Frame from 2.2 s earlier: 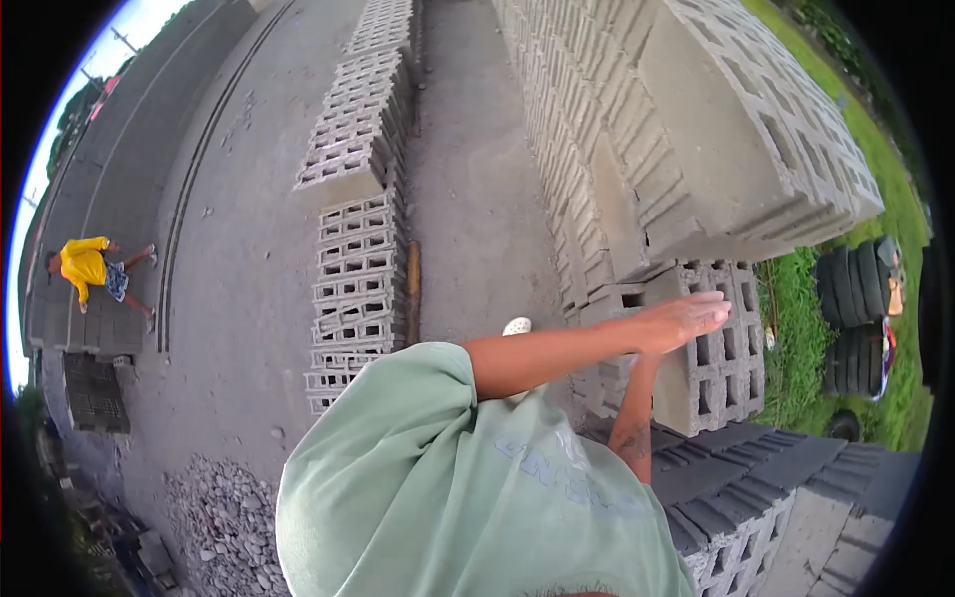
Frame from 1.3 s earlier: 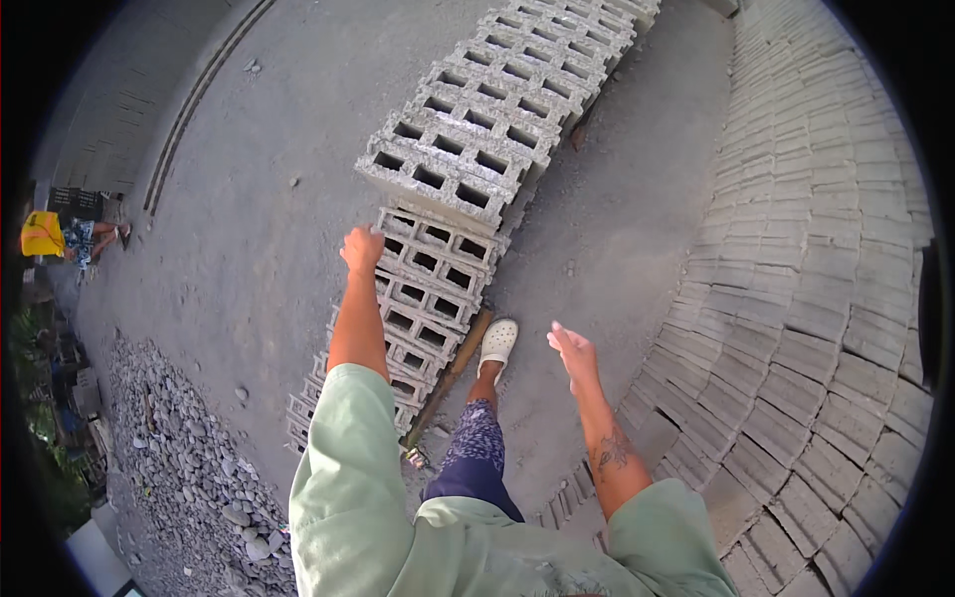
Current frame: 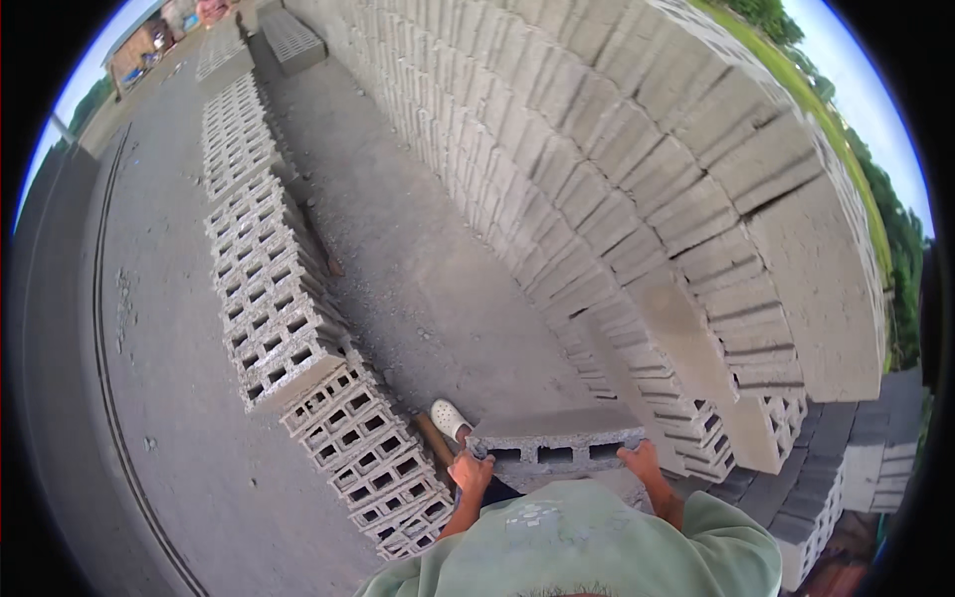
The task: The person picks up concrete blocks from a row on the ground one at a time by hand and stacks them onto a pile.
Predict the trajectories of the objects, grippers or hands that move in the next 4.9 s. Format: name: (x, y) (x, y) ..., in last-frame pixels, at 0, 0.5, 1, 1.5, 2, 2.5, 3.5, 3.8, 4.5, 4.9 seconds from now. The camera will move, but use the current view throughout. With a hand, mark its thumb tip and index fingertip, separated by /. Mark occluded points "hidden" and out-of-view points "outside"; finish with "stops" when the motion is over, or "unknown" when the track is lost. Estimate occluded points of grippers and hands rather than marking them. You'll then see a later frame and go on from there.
gray three-hole concrete block: (555, 446) (726, 528) (783, 479) (768, 439) (753, 438) (756, 433) stops
left hand: (486, 459)/(466, 455) (688, 476)/(680, 460) (751, 431)/(745, 414) (760, 424)/(756, 404) (731, 425)/(723, 418) (729, 419)/(721, 412) (526, 477)/(524, 469) (462, 525)/(458, 525) (452, 470)/(449, 471) (381, 452)/(378, 453)
right hand: (615, 453)/(629, 448) (714, 564)/(707, 574) (767, 522)/(760, 534) (746, 466)/(738, 478) (738, 469)/(732, 476) (741, 461)/(734, 474) (659, 419)/(656, 420) (613, 395)/(610, 397) (495, 240)/(498, 246) (477, 302)/(482, 309)

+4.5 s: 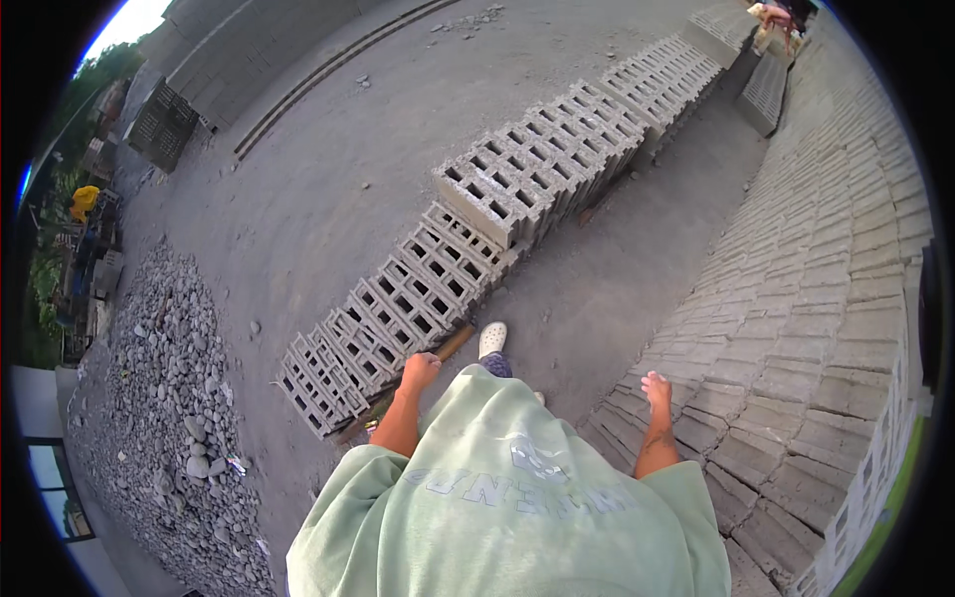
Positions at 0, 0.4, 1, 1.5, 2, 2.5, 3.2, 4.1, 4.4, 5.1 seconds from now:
gray three-hole concrete block: (475, 194) (475, 194) (475, 194) (475, 194) (475, 194) (475, 194) (475, 194) (475, 194) (482, 196) (527, 351)
left hand: (437, 364)/(436, 362) (441, 298)/(440, 296) (593, 321)/(588, 320) (526, 506)/(526, 504) (485, 451)/(487, 448) (494, 432)/(493, 433) (439, 351)/(433, 349) (449, 207)/(442, 201) (448, 183)/(439, 175) (488, 304)/(482, 291)
right hand: (650, 370)/(645, 374) (592, 365)/(587, 370) (473, 555)/(472, 545) outside outside outside (591, 471)/(582, 472) (553, 274)/(561, 293) (507, 229)/(520, 251) (535, 412)/(537, 428)

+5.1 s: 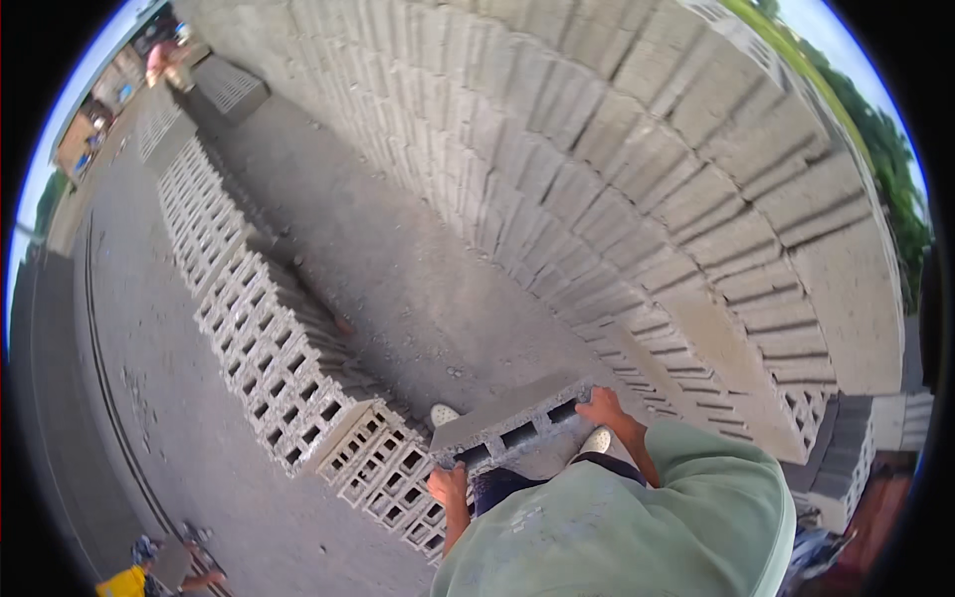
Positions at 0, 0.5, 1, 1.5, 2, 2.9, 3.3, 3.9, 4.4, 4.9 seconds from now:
gray three-hole concrete block: (516, 428) (724, 481) (817, 499) (828, 416) (807, 388) (797, 334) (798, 324) (820, 364) stops
left hand: (461, 464)/(445, 469) (687, 445)/(670, 429) (790, 452)/(781, 436) (793, 446)/(774, 454) (752, 442)/(737, 431) (764, 397)/(762, 378) (766, 406)/(747, 389) (761, 439)/(744, 422) (752, 457)/(746, 436) (508, 520)/(500, 521)
right hand: (578, 407)/(593, 400) (734, 520)/(733, 528) (810, 549)/(807, 562) (847, 397)/(850, 394) (844, 363)/(830, 354) (829, 285)/(817, 282) (838, 303)/(827, 287) (812, 421)/(800, 408) (770, 436)/(750, 462) (586, 350)/(566, 356)

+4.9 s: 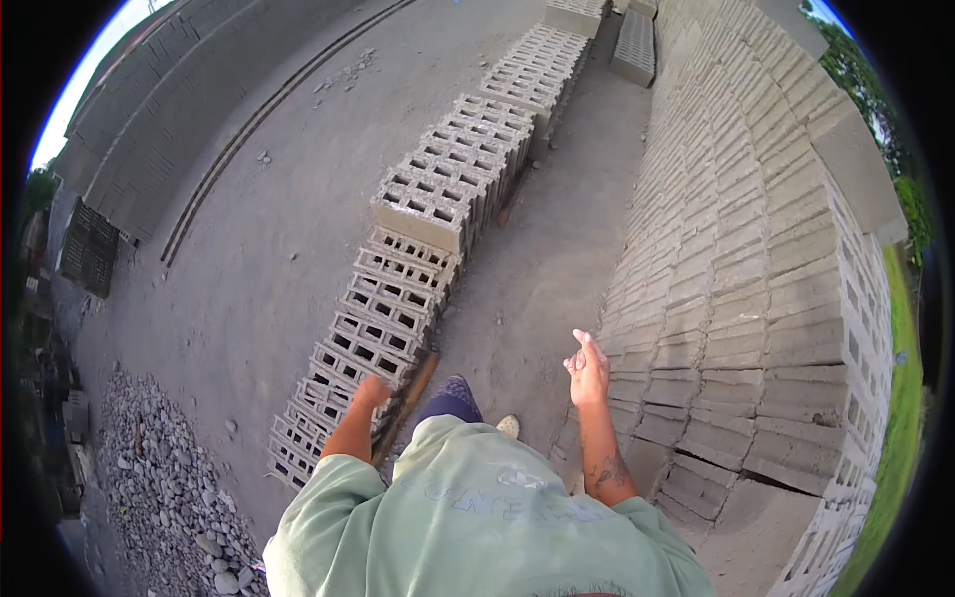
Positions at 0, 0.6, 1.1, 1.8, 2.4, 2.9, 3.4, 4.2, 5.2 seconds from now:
gray three-hole concrete block: (416, 210) (416, 210) (412, 225) (507, 377) outside outside outside outside outside
left hand: (396, 385)/(390, 382) (386, 238)/(382, 237) (377, 215)/(369, 213) (476, 324)/(470, 310) (491, 547)/(499, 542) outside outside outside outside
right hand: (594, 337)/(580, 332) (492, 252)/(496, 263) (450, 239)/(461, 251) (515, 436)/(517, 452) outside outside outside outside outside

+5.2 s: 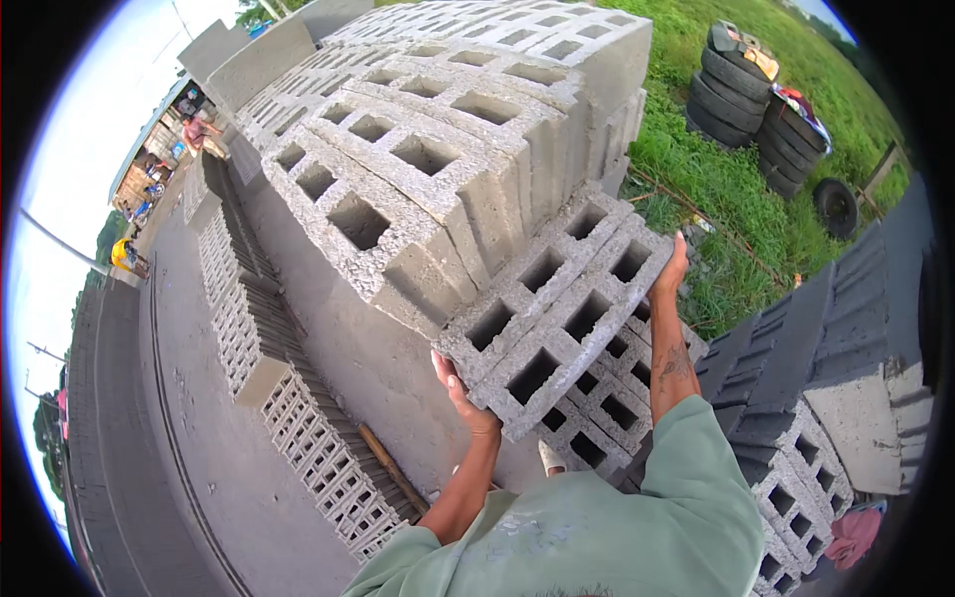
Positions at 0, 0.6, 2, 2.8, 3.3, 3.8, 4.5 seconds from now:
gray three-hole concrete block: (586, 318) (564, 352) stops
gray three-hole concrete block: (249, 373) (249, 373) (249, 373) (253, 370) (267, 372) (309, 343) (418, 474)
left hand: (455, 376)/(441, 346) (385, 446)/(391, 446) (261, 360)/(273, 367) (247, 390)/(243, 396) (259, 399)/(257, 407) (296, 366)/(290, 368) (405, 428)/(406, 417)
right hand: (687, 236)/(664, 237) (745, 327)/(745, 295) (368, 313)/(380, 310) (269, 352)/(286, 344) (287, 347)/(297, 342) (334, 344)/(349, 345) (436, 554)/(448, 580)

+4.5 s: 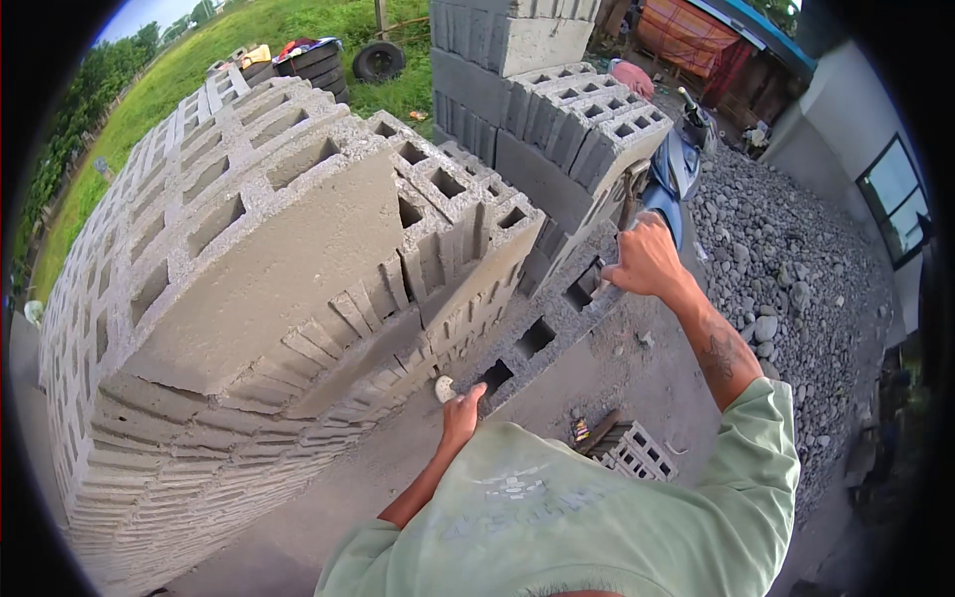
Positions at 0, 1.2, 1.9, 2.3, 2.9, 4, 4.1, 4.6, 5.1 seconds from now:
gray three-hole concrete block: (537, 334) (468, 175) (464, 195) (438, 169) (435, 154) hidden hidden hidden hidden
left hand: (485, 390)/(473, 403) (573, 245)/(535, 256) (481, 310)/(461, 327) (458, 272)/(441, 294) (503, 394)/(497, 406) (528, 553)/(530, 551) (517, 560)/(522, 558) outside outside
right hand: (613, 270)/(634, 258) (420, 143)/(405, 136) (424, 104)/(419, 123) (404, 95)/(392, 114) (449, 57)/(429, 67) (179, 464)/(189, 463) (166, 508)/(193, 515) outside outside

